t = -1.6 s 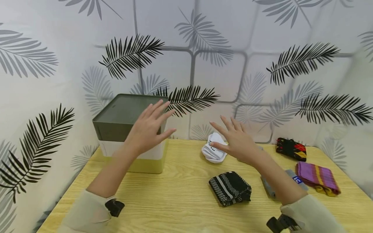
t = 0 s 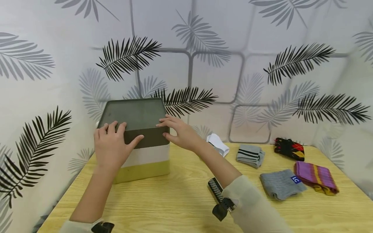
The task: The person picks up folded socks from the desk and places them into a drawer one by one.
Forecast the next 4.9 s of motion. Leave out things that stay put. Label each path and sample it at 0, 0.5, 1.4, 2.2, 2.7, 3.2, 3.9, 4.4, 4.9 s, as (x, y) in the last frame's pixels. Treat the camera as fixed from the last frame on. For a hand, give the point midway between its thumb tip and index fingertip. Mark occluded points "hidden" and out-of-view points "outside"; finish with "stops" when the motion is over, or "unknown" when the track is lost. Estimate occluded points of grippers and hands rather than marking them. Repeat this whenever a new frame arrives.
three-tier green, white and yellow drawer cabinet: (136, 138) (143, 138) (145, 141) (151, 141) (151, 141) (152, 140) (154, 139) (158, 138) (164, 136)
left hand: (139, 131) (147, 131) (143, 134) (164, 133) (147, 134) (135, 127) (145, 130) (148, 129) (154, 126)
right hand: (164, 130) (172, 127) (155, 133) (173, 129) (161, 136) (149, 142) (167, 137) (172, 134) (180, 129)

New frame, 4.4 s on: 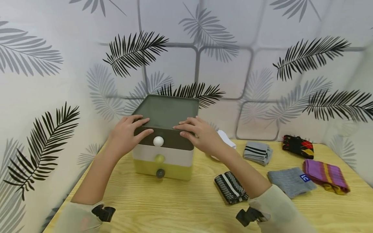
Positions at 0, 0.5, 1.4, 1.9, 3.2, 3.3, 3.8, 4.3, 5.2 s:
three-tier green, white and yellow drawer cabinet: (165, 135) (171, 132) (171, 131) (171, 128) stops
dark green drawer with white knob: (161, 137) (161, 137) (161, 137) (161, 137) (161, 137) (161, 137) (168, 131) (168, 138) (166, 149)
left hand: (154, 125) (161, 123) (162, 121) (159, 116) (156, 106) stops
right hand: (179, 131) (187, 126) (188, 124) (188, 124) (173, 140) (168, 143) (165, 134) (164, 144) (161, 164)

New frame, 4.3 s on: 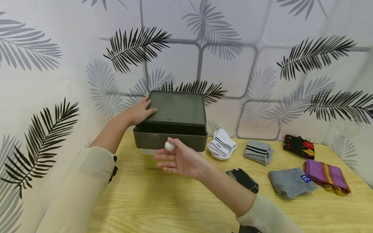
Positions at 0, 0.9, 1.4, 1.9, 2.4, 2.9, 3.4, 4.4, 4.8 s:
dark green drawer with white knob: (171, 137) (168, 148) (169, 154) (168, 158) stops
black socks with white stripes: (242, 181) (242, 181) (242, 181) (242, 181) (242, 181) (242, 181) (236, 188) (239, 193) (242, 195)
right hand: (165, 143) (162, 164) (161, 173) (159, 182) (157, 189) (194, 208) (225, 171) (236, 171) (240, 181)

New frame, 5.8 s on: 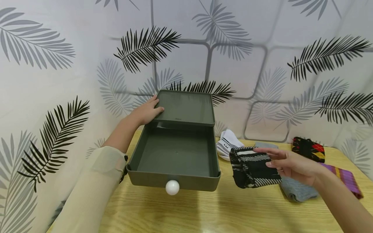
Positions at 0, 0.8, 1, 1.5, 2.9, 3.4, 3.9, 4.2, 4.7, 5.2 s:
black socks with white stripes: (255, 167) (246, 133) (232, 133) (192, 141) (162, 157) stops
white socks with black logo: (228, 142) (228, 142) (228, 142) (228, 142) (228, 142) (228, 142) (228, 142) (227, 145) (228, 146) (230, 157)
right hand: (256, 152) (252, 123) (239, 122) (205, 130) (170, 152) (200, 129) (233, 129) (232, 145) (231, 149) (227, 149)

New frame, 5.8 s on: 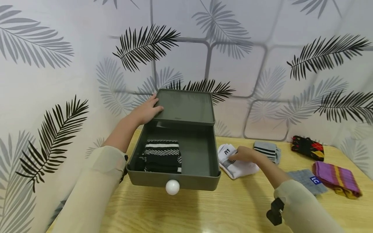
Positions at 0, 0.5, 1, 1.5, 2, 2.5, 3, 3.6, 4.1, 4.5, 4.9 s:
white socks with black logo: (236, 162) (236, 166) (236, 164) (235, 163) (237, 156) (243, 144) (246, 135) (232, 137) (203, 149) (192, 150) (190, 152)
right hand: (231, 156) (231, 160) (232, 157) (232, 153) (235, 149) (242, 138) (246, 128) (233, 129) (207, 137) (194, 141) (193, 146)

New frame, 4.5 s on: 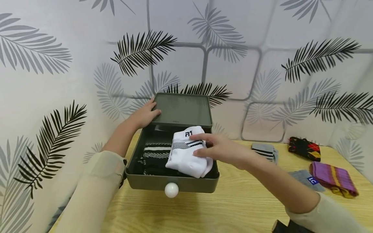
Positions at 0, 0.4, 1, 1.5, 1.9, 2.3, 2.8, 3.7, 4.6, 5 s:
dark green drawer with white knob: (173, 162) (173, 162) (173, 162) (173, 162) (173, 162) (174, 161) (176, 156) (177, 145) (177, 133) (178, 132)
right hand: (192, 144) (191, 149) (192, 150) (180, 173) (161, 204) (161, 188) (165, 174) (167, 152) (169, 135) (169, 139)

